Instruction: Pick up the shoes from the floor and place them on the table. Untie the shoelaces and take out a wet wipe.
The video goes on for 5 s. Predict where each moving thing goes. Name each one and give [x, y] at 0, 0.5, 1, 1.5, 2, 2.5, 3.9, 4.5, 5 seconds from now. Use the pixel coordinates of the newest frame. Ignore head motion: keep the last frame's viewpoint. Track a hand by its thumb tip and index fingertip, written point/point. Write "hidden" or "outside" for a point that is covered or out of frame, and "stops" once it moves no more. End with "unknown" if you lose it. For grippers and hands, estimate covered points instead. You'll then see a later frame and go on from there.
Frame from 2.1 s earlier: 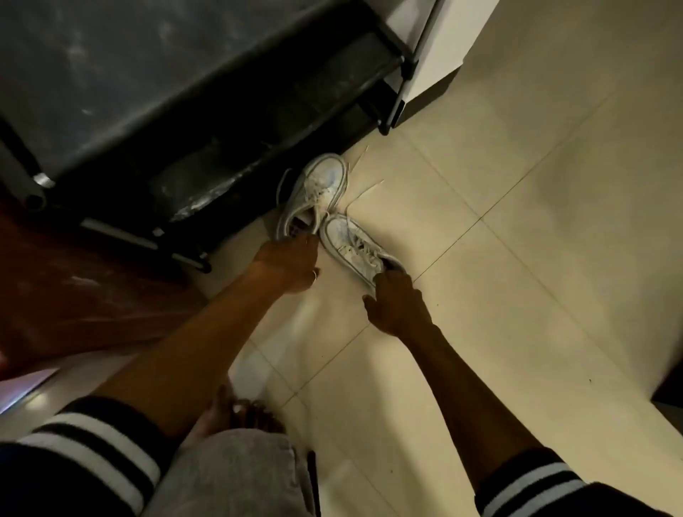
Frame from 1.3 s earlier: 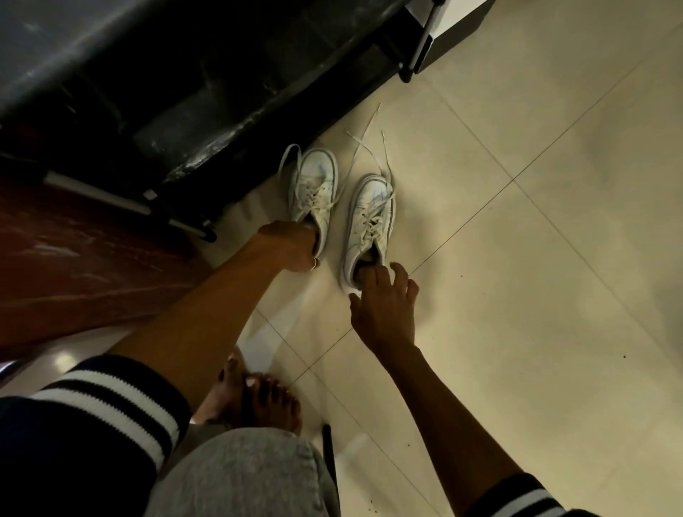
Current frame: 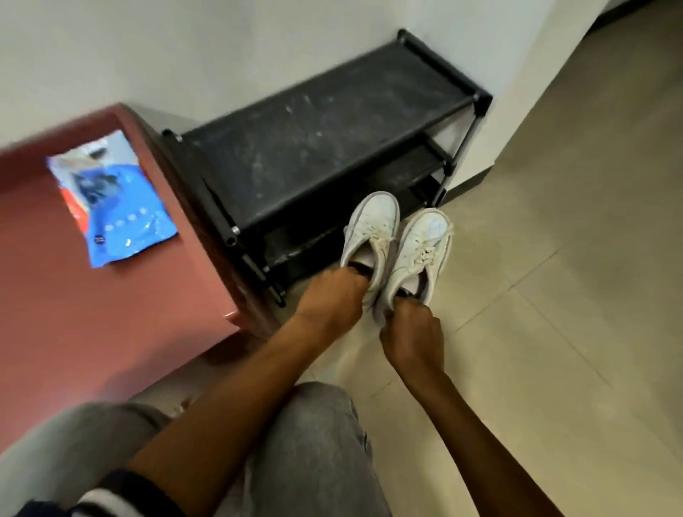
white sneaker: [370, 243] outside hidden outside outside outside outside outside outside
white sneaker: [417, 261] [269, 185] outside outside outside outside outside outside outside
left hand: [351, 293]/[361, 284] [115, 434]/[136, 400] outside outside outside outside outside outside outside
right hand: [393, 320]/[393, 308] [259, 376]/[247, 327] outside outside outside outside outside outside outside

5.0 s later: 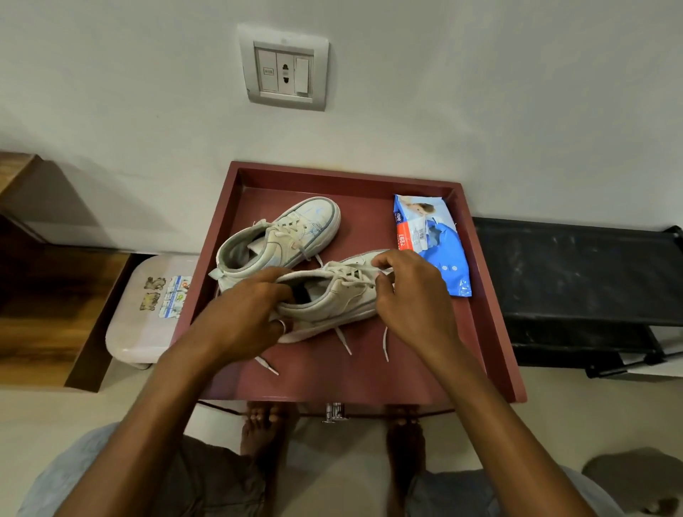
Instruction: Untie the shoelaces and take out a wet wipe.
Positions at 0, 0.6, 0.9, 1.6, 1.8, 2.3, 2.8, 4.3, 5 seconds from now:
white sneaker: [330, 296] [322, 300] [326, 304] [336, 307] [336, 310] [339, 317] [339, 310] [338, 274] [337, 276]
blue wet wipe pack: [433, 241] [433, 241] [433, 241] [433, 241] [433, 241] [433, 241] [433, 241] [421, 246] [427, 254]
left hand: [284, 322]/[295, 303] [287, 314]/[290, 301] [288, 313]/[288, 304] [289, 317]/[287, 305] [289, 320]/[286, 307] [295, 325]/[291, 309] [313, 292]/[292, 286] [301, 225]/[291, 233] [302, 224]/[290, 235]
right hand: [381, 273]/[372, 262] [350, 294]/[346, 269] [366, 288]/[360, 284] [422, 178]/[415, 160] [430, 135]/[427, 109] [352, 234]/[341, 202] [370, 215]/[359, 214] [441, 238]/[431, 225] [426, 245]/[435, 244]

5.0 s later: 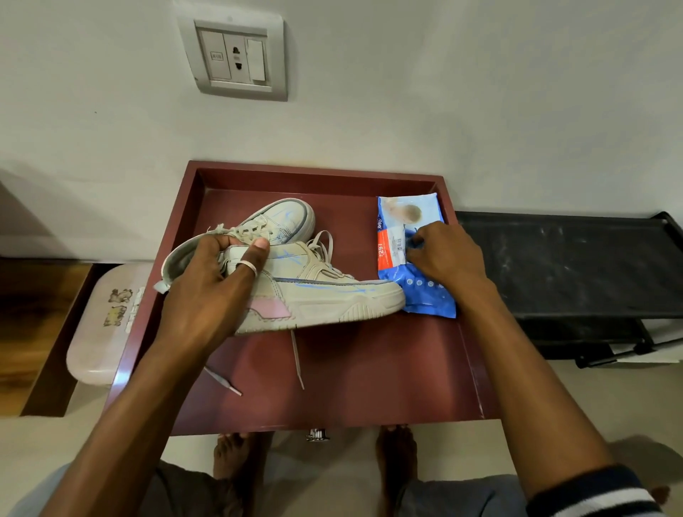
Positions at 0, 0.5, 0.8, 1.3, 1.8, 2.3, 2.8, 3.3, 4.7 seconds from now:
white sneaker: [304, 290] [279, 279] [279, 280] [280, 281] [280, 282] [278, 282] [276, 282] [276, 282] [279, 294]
blue wet wipe pack: [410, 254] [412, 261] [412, 261] [413, 263] [409, 264] [407, 263] [406, 263] [406, 263] [407, 269]
left hand: [258, 234]/[248, 245] [227, 224]/[214, 245] [228, 223]/[215, 245] [232, 223]/[218, 244] [232, 223]/[216, 245] [232, 224]/[218, 244] [232, 225]/[218, 244] [234, 226]/[219, 243] [241, 235]/[227, 256]
right hand: [407, 246]/[416, 244] [417, 244]/[420, 248] [426, 230]/[431, 235] [435, 228]/[431, 226] [413, 246]/[405, 243] [412, 251]/[402, 242] [407, 252]/[410, 232] [412, 251]/[415, 238] [429, 231]/[423, 223]

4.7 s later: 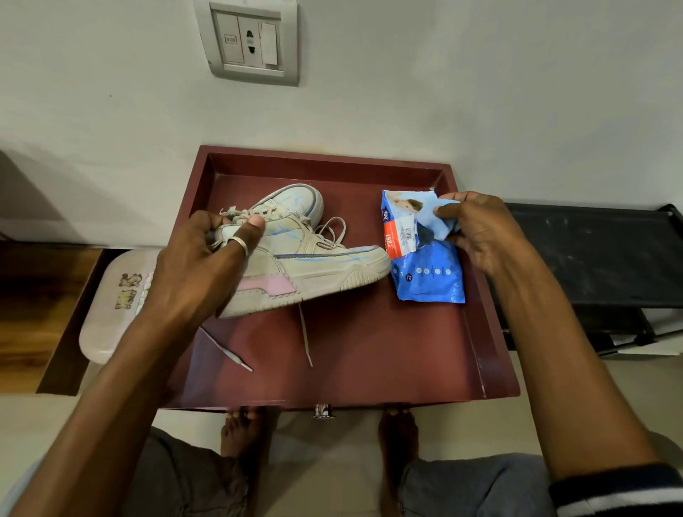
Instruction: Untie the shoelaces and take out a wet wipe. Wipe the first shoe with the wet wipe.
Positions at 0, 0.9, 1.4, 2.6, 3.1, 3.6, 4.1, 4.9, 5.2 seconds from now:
white sneaker: [296, 267] [280, 341] [289, 344] [289, 344] [289, 344] [289, 344] [289, 344] [306, 326] [278, 306]
light blue wet wipe: [435, 215] [351, 268] [311, 269] [312, 268] [321, 280] [314, 283] [306, 277] [360, 252] [366, 245]
left hand: [256, 213]/[241, 235] [251, 341]/[244, 330] [306, 254]/[305, 242] [302, 293]/[292, 245] [310, 310]/[319, 267] [315, 302]/[321, 291] [307, 300]/[322, 270] [247, 348]/[256, 320] [249, 270]/[253, 291]
right hand: [436, 217]/[431, 208] [362, 262]/[354, 247] [322, 268]/[317, 243] [351, 254]/[352, 233] [354, 248]/[352, 228] [350, 241]/[345, 235] [308, 275]/[305, 252] [364, 246]/[357, 242] [374, 234]/[365, 232]

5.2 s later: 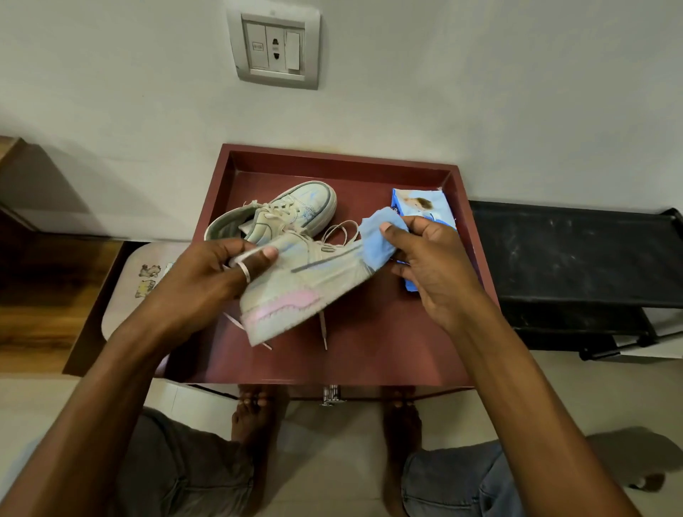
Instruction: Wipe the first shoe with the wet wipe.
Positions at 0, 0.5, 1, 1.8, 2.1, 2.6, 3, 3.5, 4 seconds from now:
white sneaker: [304, 282] [296, 286] [277, 280] [274, 277] [295, 267] [294, 260] [295, 267] [287, 269] [300, 267]
light blue wet wipe: [379, 237] [334, 208] [296, 241] [303, 238] [260, 261] [248, 275] [254, 277] [265, 253] [255, 272]
left hand: [274, 254]/[276, 274] [272, 242]/[279, 269] [263, 227]/[271, 264] [260, 224]/[271, 261] [262, 231]/[279, 258] [269, 229]/[272, 265] stops
right hand: [387, 226]/[378, 225] [343, 216]/[334, 198] [319, 267]/[301, 234] [323, 262]/[307, 232] [267, 299]/[251, 271] [277, 301]/[263, 270] [253, 320]/[241, 289] [281, 296]/[273, 255] [245, 328]/[242, 283]

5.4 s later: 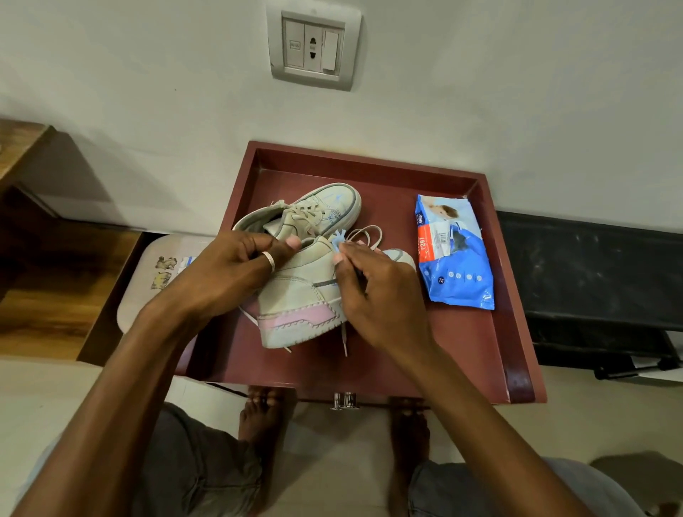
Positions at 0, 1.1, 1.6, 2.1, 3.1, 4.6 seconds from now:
white sneaker: [318, 291] [329, 292] [328, 290] [328, 289] [328, 290] [332, 298]
light blue wet wipe: [338, 243] [362, 262] [354, 272] [362, 271] [385, 271] [423, 263]
left hand: [305, 245]/[303, 275] [316, 254]/[318, 266] [313, 253]/[318, 264] [313, 253]/[319, 265] [309, 249]/[318, 258] [312, 257]/[319, 259]
right hand: [343, 257]/[338, 243] [386, 284]/[372, 257] [371, 300]/[359, 273] [382, 298]/[369, 272] [405, 293]/[389, 268] [446, 267]/[437, 254]

